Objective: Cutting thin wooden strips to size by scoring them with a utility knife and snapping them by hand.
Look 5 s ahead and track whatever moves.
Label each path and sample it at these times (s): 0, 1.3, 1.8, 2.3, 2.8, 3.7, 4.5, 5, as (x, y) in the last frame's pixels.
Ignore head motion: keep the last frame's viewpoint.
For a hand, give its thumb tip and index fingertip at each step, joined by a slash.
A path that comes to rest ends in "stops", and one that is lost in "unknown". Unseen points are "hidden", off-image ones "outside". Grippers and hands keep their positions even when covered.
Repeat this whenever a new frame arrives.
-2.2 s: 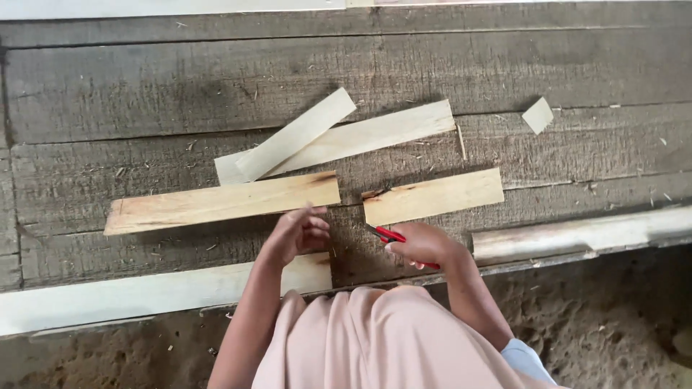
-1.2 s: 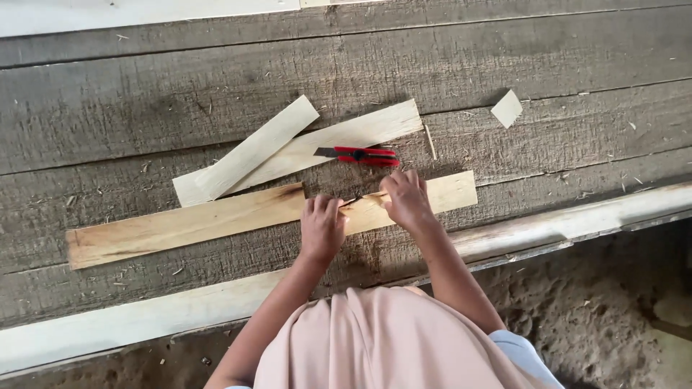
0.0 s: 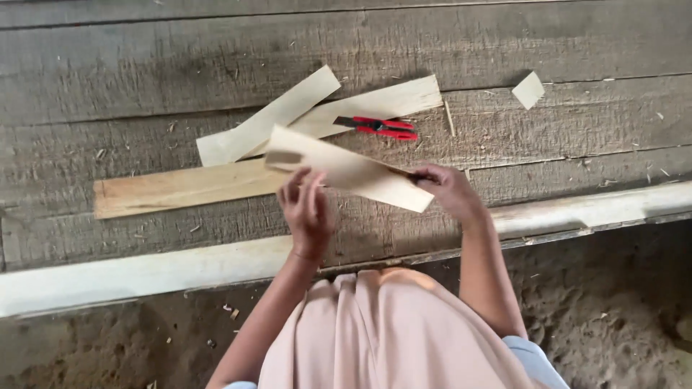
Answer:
short wooden strip with dark knot: (349, 170) (353, 216) (353, 217) (346, 218) (346, 220) (347, 222) (356, 220) (357, 218)
left hand: (317, 189)/(325, 174) (361, 225)/(347, 196) (361, 226)/(347, 197) (358, 229)/(345, 197) (354, 227)/(345, 199) (380, 226)/(381, 199) (375, 226)/(372, 199) (284, 232)/(279, 209)
right hand: (421, 188)/(412, 177) (408, 201)/(401, 194) (411, 203)/(407, 195) (424, 198)/(422, 188) (429, 202)/(426, 188) (429, 202)/(431, 193) (414, 202)/(419, 186) (317, 229)/(304, 207)

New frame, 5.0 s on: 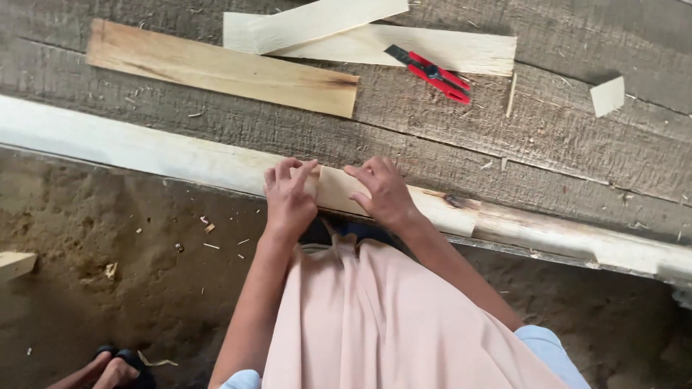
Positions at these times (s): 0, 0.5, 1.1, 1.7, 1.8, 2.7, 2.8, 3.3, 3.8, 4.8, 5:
red utility knife: (431, 72) (431, 72) (431, 72) (431, 72) (431, 72) (431, 72) (431, 72) (431, 72) (431, 72) (379, 100) (385, 95)
short wooden strip with dark knot: (398, 201) (384, 199) (400, 195) (426, 193) (429, 192) (428, 185) (425, 190) (409, 181) (412, 212) stops
tan wooden strip with brown ends: (223, 68) (223, 68) (223, 68) (223, 68) (223, 68) (223, 68) (223, 68) (223, 68) (223, 68) (223, 68) (248, 88)
short pale wooden strip: (328, 18) (328, 18) (328, 18) (328, 18) (328, 18) (328, 18) (328, 18) (328, 18) (328, 18) (356, 22) (358, 25)
left hand: (314, 189)/(317, 164) (309, 198)/(319, 168) (403, 194)/(433, 173) (468, 209)/(484, 180) (469, 208)/(485, 180) (467, 210)/(482, 178) (465, 211)/(481, 179) (397, 178)/(405, 164) (390, 179)/(391, 164) (311, 76)/(294, 20) (301, 58)/(295, 10)
right hand: (349, 198)/(345, 170) (341, 203)/(332, 174) (444, 191)/(452, 184) (481, 209)/(493, 209) (480, 211)/(494, 208) (481, 198)/(493, 204) (482, 196)/(490, 206) (445, 183)/(451, 175) (443, 160)/(448, 147) (367, 119)/(382, 78) (368, 119)/(382, 82)

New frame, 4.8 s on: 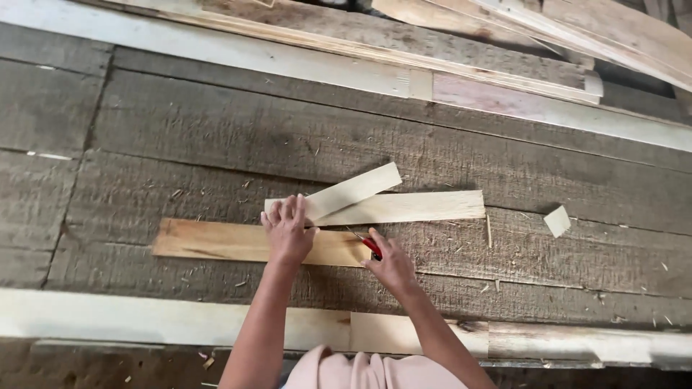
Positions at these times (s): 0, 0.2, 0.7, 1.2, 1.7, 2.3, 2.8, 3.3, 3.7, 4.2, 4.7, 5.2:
red utility knife: (371, 246) (375, 242) (421, 230) (419, 258) (382, 211) (425, 200) (427, 210) (380, 248) (389, 229) (398, 220) (443, 201) (426, 211)
tan wooden strip with brown ends: (263, 242) (266, 247) (297, 247) (297, 259) (289, 256) (293, 253) (289, 252) (343, 215) (361, 191) (312, 194) (266, 197) (503, 218)
long pale wooden strip: (377, 209) (377, 209) (377, 209) (377, 209) (377, 209) (375, 217) (383, 219) (382, 227) (382, 227) (381, 221) (406, 204) (399, 203)
short pale wooden strip: (346, 192) (347, 194) (341, 195) (341, 195) (341, 195) (344, 189) (353, 238) stops
left hand: (315, 233)/(301, 197) (307, 221)/(302, 192) (303, 239)/(312, 232) (302, 260)/(305, 261) (293, 264)/(291, 261) (294, 264)/(288, 263) (287, 266)/(284, 260) (320, 248)/(303, 227) (333, 275)/(329, 257) (312, 284)/(305, 261) (284, 276)/(267, 259) (351, 280)/(358, 268)
right hand: (364, 263)/(371, 230) (365, 262)/(372, 232) (399, 242)/(404, 238) (411, 281)/(409, 276) (393, 232)/(388, 199) (409, 224)/(414, 218) (411, 229)/(413, 222) (361, 272)/(367, 252) (372, 243)/(379, 228) (396, 241)/(406, 215) (426, 220)/(430, 215) (414, 220)/(415, 219)

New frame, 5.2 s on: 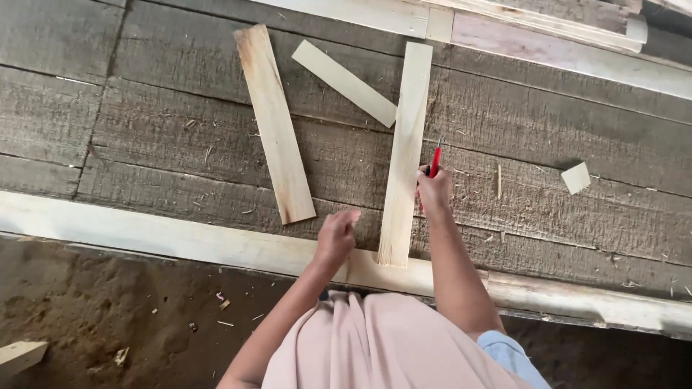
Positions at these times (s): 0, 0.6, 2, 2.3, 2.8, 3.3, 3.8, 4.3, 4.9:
red utility knife: (434, 169) (429, 172) (257, 236) (247, 227) (215, 209) (192, 212) (204, 211) (148, 188) (121, 181)
long pale wooden strip: (405, 155) (404, 143) (210, 198) (194, 209) (152, 187) (93, 139) (106, 128) (55, 106) (43, 99)
left hand: (351, 225)/(360, 214) (370, 230)/(365, 201) (247, 311)/(196, 291) (245, 311)/(189, 298) (165, 283)/(145, 256) (139, 230)/(92, 211) (148, 221)/(103, 201) (86, 242)/(59, 228) (80, 238)/(67, 231)
right hand: (420, 174)/(421, 173) (410, 173)/(415, 166) (229, 248)/(242, 228) (225, 247)/(234, 216) (204, 231)/(209, 203) (182, 231)/(191, 209) (195, 227)/(202, 207) (140, 207)/(144, 188) (111, 206)/(121, 191)

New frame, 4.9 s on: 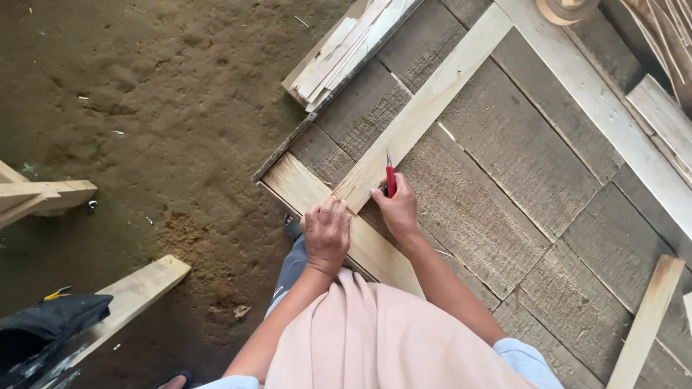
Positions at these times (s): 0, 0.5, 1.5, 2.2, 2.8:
red utility knife: (390, 182) (390, 183) (391, 180) (392, 171) (367, 194)
right hand: (369, 193)/(382, 186) (370, 194)/(383, 183) (374, 192)/(381, 183) (374, 185)/(381, 177) (360, 204)/(373, 200)

